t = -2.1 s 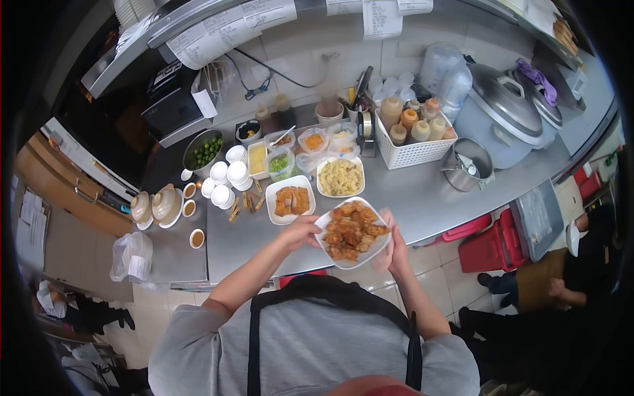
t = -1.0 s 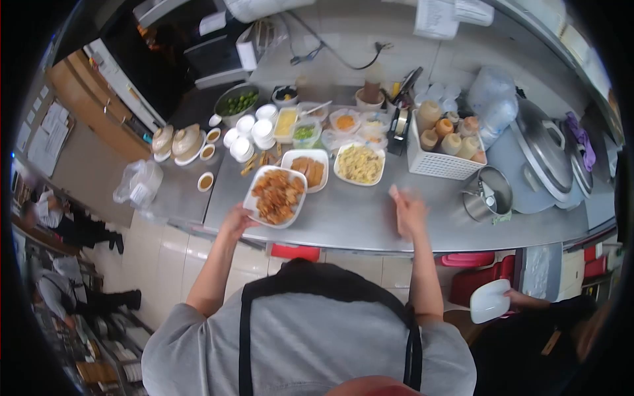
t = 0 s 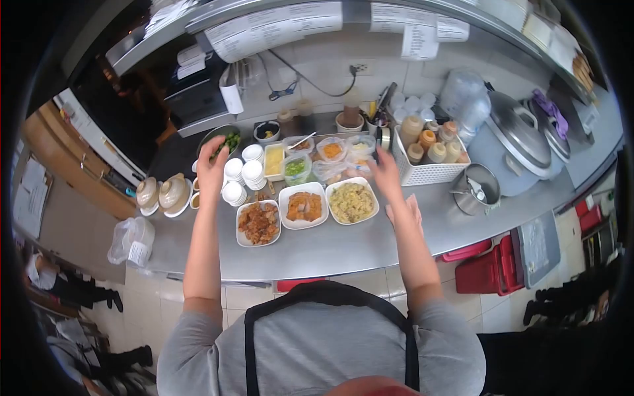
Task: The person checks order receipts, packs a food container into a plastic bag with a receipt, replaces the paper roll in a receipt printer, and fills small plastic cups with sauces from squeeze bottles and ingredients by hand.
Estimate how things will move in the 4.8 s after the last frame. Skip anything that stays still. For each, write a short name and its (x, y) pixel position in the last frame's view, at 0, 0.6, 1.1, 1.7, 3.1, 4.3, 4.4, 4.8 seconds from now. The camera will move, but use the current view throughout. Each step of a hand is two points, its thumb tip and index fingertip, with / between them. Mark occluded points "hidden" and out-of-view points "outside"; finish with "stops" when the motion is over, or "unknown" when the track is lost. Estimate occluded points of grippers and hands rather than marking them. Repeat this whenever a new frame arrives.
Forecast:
short white order receipt: (191, 67) (191, 67) (191, 66) (192, 65) (304, 143) (449, 236) (457, 250) (523, 363)
white printed order receipt: (387, 17) (387, 17) (387, 17) (387, 17) (424, 40) (438, 261) (450, 276) (512, 372)
left hand: (226, 146)/(223, 136) (218, 119)/(220, 114) (178, 64)/(164, 61) (177, 66)/(175, 62) (295, 140)/(303, 131) (442, 219)/(454, 233) (463, 240)/(469, 245) (513, 355)/(523, 354)
right hand: (369, 161)/(378, 145) (381, 72)/(395, 44) (343, 114)/(337, 97) (311, 123)/(304, 115) (459, 54)/(451, 39) (445, 263)/(454, 244) (457, 280)/(468, 264) (493, 370)/(504, 366)

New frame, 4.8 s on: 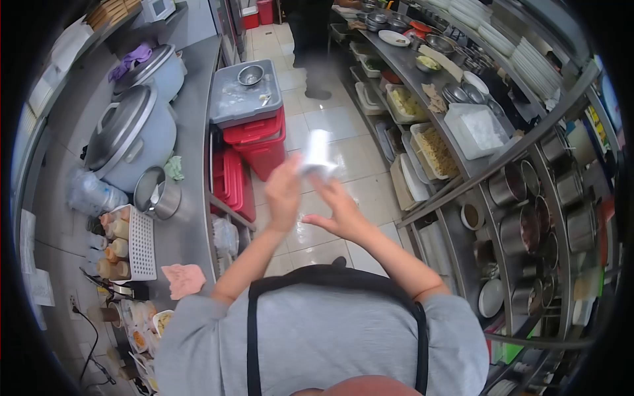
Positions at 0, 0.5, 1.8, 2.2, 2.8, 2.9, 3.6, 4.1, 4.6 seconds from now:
short white order receipt: (317, 148) (455, 137) (511, 214) (424, 284) (435, 368) (449, 376) outside hidden hidden
white printed order receipt: (323, 170) (442, 143) hidden hidden hidden hidden hidden hidden hidden
left hand: (298, 174)/(299, 155) (444, 130)/(444, 124) (546, 112)/(553, 111) (425, 280)/(429, 300) (440, 366)/(447, 377) (456, 377)/(465, 385) (464, 391)/(465, 389) (458, 366)/(457, 361) (497, 379)/(495, 375)
right hand: (317, 199)/(315, 181) (447, 145)/(444, 146) (502, 213)/(512, 213) (410, 276)/(415, 279) (421, 371)/(428, 378) (433, 383)/(442, 385) outside unknown

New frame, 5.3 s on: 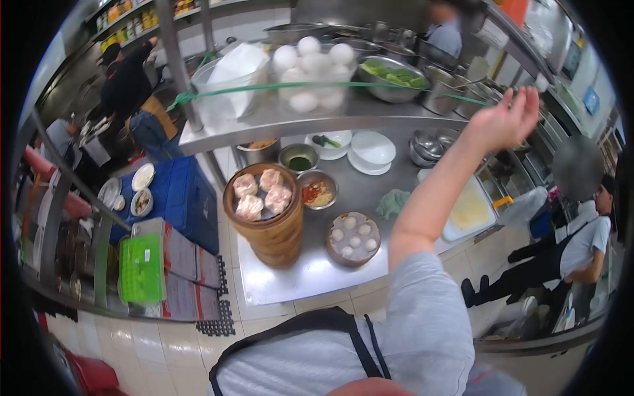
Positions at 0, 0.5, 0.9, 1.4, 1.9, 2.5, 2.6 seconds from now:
left hand: (231, 355)/(232, 359) outside outside unknown
right hand: (520, 93)/(530, 89) (128, 354)/(119, 353) (107, 374)/(105, 374) unknown

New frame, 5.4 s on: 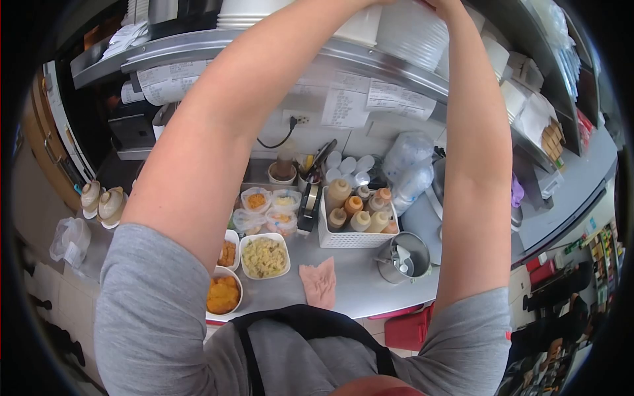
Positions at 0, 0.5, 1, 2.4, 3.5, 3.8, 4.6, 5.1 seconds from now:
round translucent plastic lid: hidden hidden hidden (216, 297) (211, 272) (211, 272) (221, 291) (227, 284)

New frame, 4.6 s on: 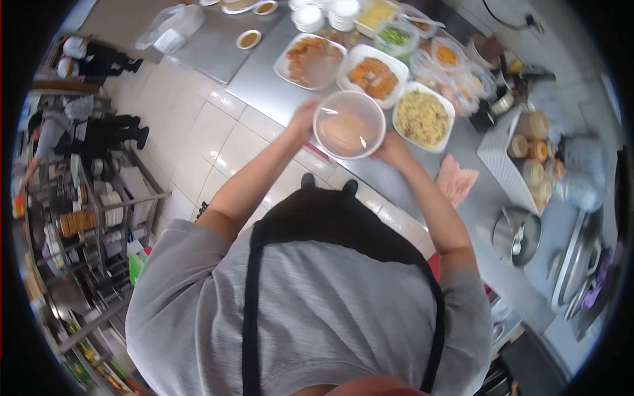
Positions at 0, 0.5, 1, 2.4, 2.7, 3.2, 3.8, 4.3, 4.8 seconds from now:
round white tub of orange food: (349, 126) (354, 122) (307, 120) (166, 17) stops
round translucent plastic lid: (349, 124) (362, 120) (324, 117) (168, 15) stops
translucent plastic takeaway bag: (172, 27) (172, 27) (172, 27) (175, 32) (165, 23) (170, 28) (169, 29) (170, 29) (155, 22)
long curled white receipt: (169, 42) (169, 42) (169, 42) (169, 42) (169, 42) (164, 48) (152, 48) (149, 48) (148, 35)
left hand: (328, 104)/(328, 97) (292, 100)/(290, 103) (146, 114)/(150, 114) (154, 19)/(156, 11) (152, 19)/(155, 10) (150, 34)/(153, 29) (147, 37)/(150, 31) (148, 37)/(151, 32) (136, 25)/(139, 18)
right hand: (369, 152)/(370, 143) (386, 135)/(384, 130) (327, 127)/(330, 120) (189, 13)/(194, 8) outside (164, 43)/(168, 43) (157, 41)/(158, 47) (156, 42)/(157, 48) (166, 0)/outside

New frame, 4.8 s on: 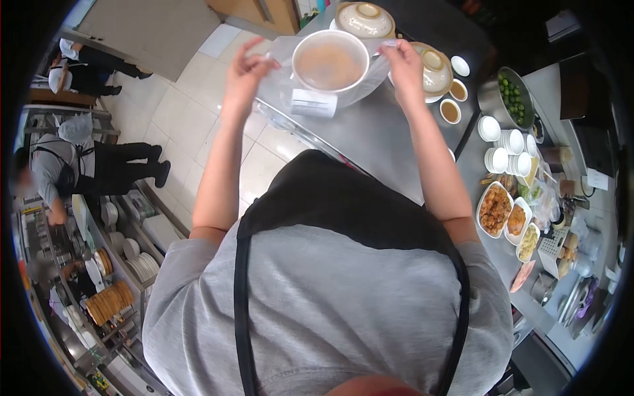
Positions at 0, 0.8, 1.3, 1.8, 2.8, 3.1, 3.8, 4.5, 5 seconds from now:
round white tub of orange food: (330, 63) outside outside hidden hidden hidden hidden hidden hidden
round translucent plastic lid: (330, 61) outside outside hidden hidden hidden hidden hidden hidden
translucent plastic takeaway bag: (327, 77) outside outside hidden hidden hidden hidden hidden hidden
long curled white receipt: (314, 103) outside outside hidden hidden hidden hidden hidden hidden
white receipt paper roll: hidden hidden hidden hidden hidden hidden (298, 254) (369, 367) (456, 350)
left hand: (275, 62)/(272, 41) outside outside outside (278, 250)/(275, 246) (278, 252)/(276, 249) (286, 256)/(285, 236) (359, 364)/(387, 362) (443, 355)/(475, 343)
right hand: (373, 47)/(376, 43) (476, 150)/(475, 146) (443, 236)/(443, 238) (368, 215)/(371, 212) (344, 186)/(352, 187) (351, 170)/(364, 175) (305, 262)/(304, 244) (380, 368)/(386, 370) (465, 346)/(470, 348)

